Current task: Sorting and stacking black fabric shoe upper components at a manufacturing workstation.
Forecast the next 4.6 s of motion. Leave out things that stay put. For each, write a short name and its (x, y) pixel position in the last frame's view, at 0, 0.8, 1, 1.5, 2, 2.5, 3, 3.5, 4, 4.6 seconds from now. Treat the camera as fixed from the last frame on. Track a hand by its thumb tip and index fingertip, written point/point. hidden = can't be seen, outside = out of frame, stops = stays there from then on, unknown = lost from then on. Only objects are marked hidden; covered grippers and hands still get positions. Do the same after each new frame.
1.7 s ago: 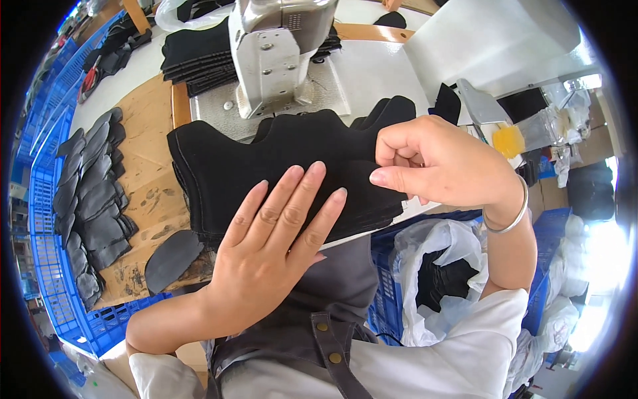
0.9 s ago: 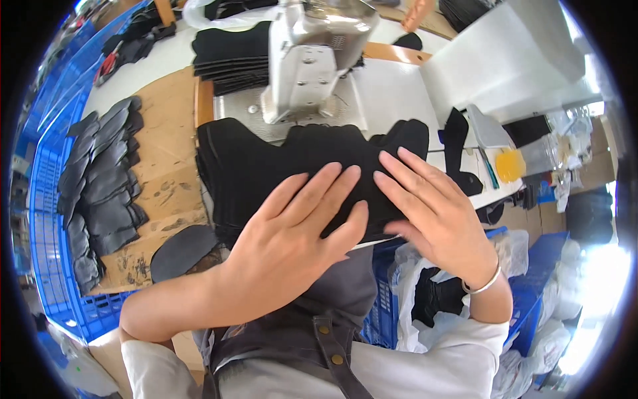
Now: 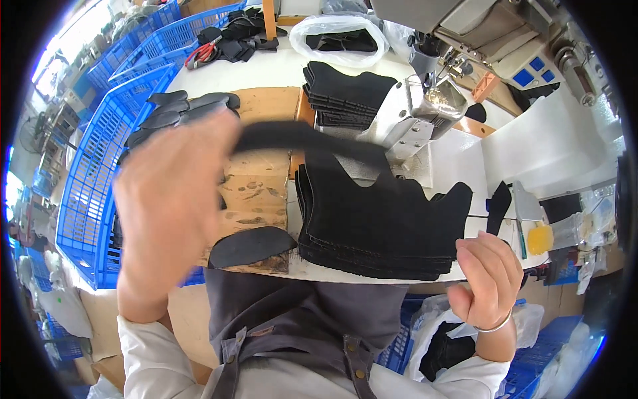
black fabric shoe upper panel: (324, 145) (342, 79) stops
small dark oval reinforcement patch: (252, 246) (247, 252) (245, 253) (290, 321) (402, 231) (403, 230) (404, 232) (389, 230) (384, 231) (401, 232)
left hand: (219, 161)/(235, 118) (270, 234)/(264, 221) (259, 242)/(252, 227) (271, 371)/(332, 330) (388, 233)/(364, 218) (384, 247)/(361, 215) (385, 248)/(365, 216) (362, 234)/(339, 215) (363, 233)/(336, 216) (356, 265)/(383, 226)
right hand: (438, 275)/(458, 252) (321, 315)/(309, 304) (318, 316)/(308, 304) (331, 340)/(324, 308) (406, 252)/(415, 231) (408, 255)/(420, 231) (410, 253)/(419, 228) (399, 255)/(421, 229) stops

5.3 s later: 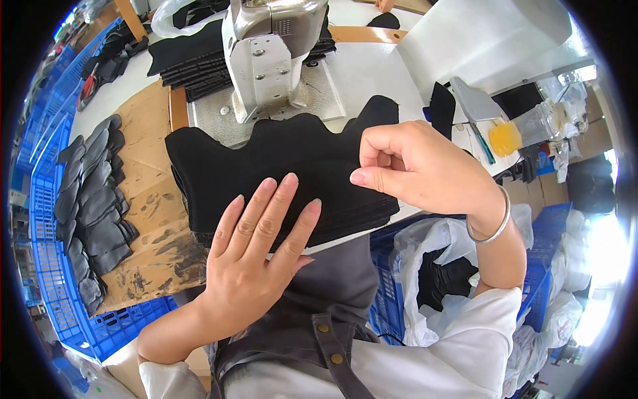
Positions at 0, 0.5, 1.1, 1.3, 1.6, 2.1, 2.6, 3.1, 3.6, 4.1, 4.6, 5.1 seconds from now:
black fabric shoe upper panel: (284, 165) (284, 165) (286, 155) (283, 164) (289, 161) (134, 11) (196, 46) stops
small dark oval reinforcement patch: (329, 183) (329, 181) (320, 190) (299, 191) (302, 182) hidden hidden hidden hidden hidden hidden hidden
bunch of overlapping dark gray patches: (92, 204) (92, 204) (92, 204) (92, 204) (92, 204) (92, 204) (92, 204) (83, 219) (81, 228) (82, 225) (75, 205) (96, 227)
left hand: (297, 258)/(313, 205) (295, 251)/(311, 209) (301, 250)/(303, 176) (270, 239)/(258, 169) (281, 219)/(264, 160) (100, 67)/(105, 48) (135, 126)/(129, 117) (125, 252)/(119, 239) (134, 254)/(127, 235) (138, 253)/(128, 246) (74, 218)/(73, 219) (158, 227)/(149, 223)
right hand: (355, 179)/(379, 175) (355, 181)/(380, 178) (348, 210)/(335, 162) (356, 203)/(337, 163) (348, 190)/(350, 155) (325, 209)/(309, 179) (349, 242)/(331, 236) (248, 304)/(231, 303) (209, 290)/(182, 270) (207, 289)/(182, 269) (212, 288)/(179, 272) (206, 286)/(184, 269)

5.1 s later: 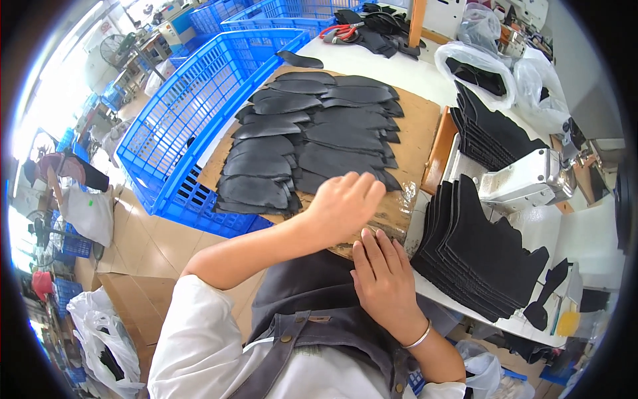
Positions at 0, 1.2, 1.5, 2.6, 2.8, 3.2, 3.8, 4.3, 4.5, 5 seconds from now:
small dark oval reinforcement patch: hidden (521, 262) (507, 269) (498, 268) (499, 270) (494, 266) (501, 268) (499, 274) (499, 273) (492, 271)
left hand: (365, 199)/(367, 191) (509, 267)/(525, 209) (489, 272)/(468, 248) (485, 272)/(473, 241) (485, 273)/(474, 245) (474, 254)/(462, 237) (454, 305)/(490, 276) (453, 294)/(485, 283) (454, 293)/(485, 282) (446, 302)/(488, 243)
right hand: (362, 270)/(361, 246) (501, 293)/(512, 268) (511, 277)/(509, 271) (496, 284)/(508, 270) (491, 289)/(508, 270) (491, 289)/(508, 266) (498, 284)/(517, 278) (513, 288)/(521, 295) (511, 289)/(520, 295) (485, 304)/(514, 263)

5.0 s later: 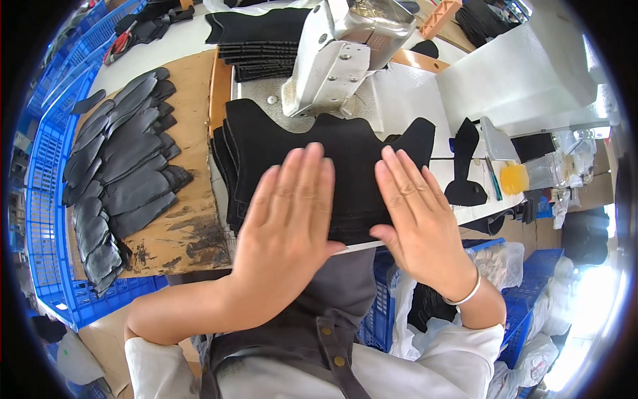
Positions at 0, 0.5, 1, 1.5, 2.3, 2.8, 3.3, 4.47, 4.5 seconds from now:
black fabric shoe upper panel: (337, 165) (353, 154) outside (261, 25) stops
small dark oval reinforcement patch: (354, 190) (367, 186) hidden hidden hidden hidden hidden hidden hidden
small dark oval reinforcement patch: (89, 103) (89, 103) (89, 103) (98, 99) (81, 47) (309, 174) (281, 193) (315, 298) (311, 297)
left hand: (322, 251)/(318, 164) (300, 202)/(315, 139) (246, 12)/outside (83, 107)/(85, 111) (81, 69)/(82, 59) (250, 218)/(271, 208) (297, 250)/(300, 225) (344, 316)/(346, 298) (338, 315)/(341, 299)
right hand: (375, 228)/(380, 166) (411, 190)/(405, 144) (353, 229)/(345, 177) (360, 221)/(355, 173) (366, 235)/(354, 191) (407, 179)/(331, 213) (413, 196)/(394, 246) (402, 282)/(405, 254) (417, 262)/(418, 238)

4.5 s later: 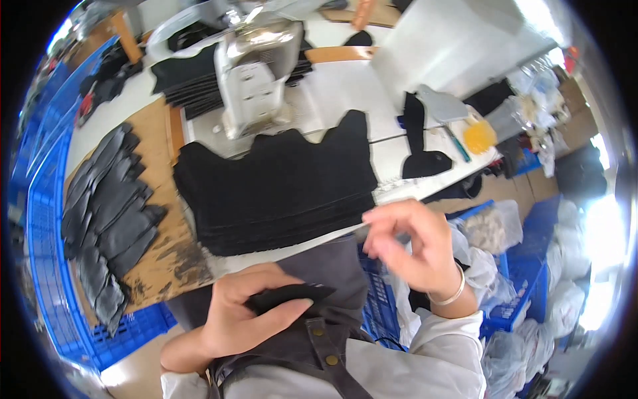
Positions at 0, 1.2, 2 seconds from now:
small dark oval reinforcement patch: (287, 296) (281, 311) (311, 304)
right hand: (377, 242)/(370, 220) (446, 156)/(450, 157) (375, 265)/(377, 255)

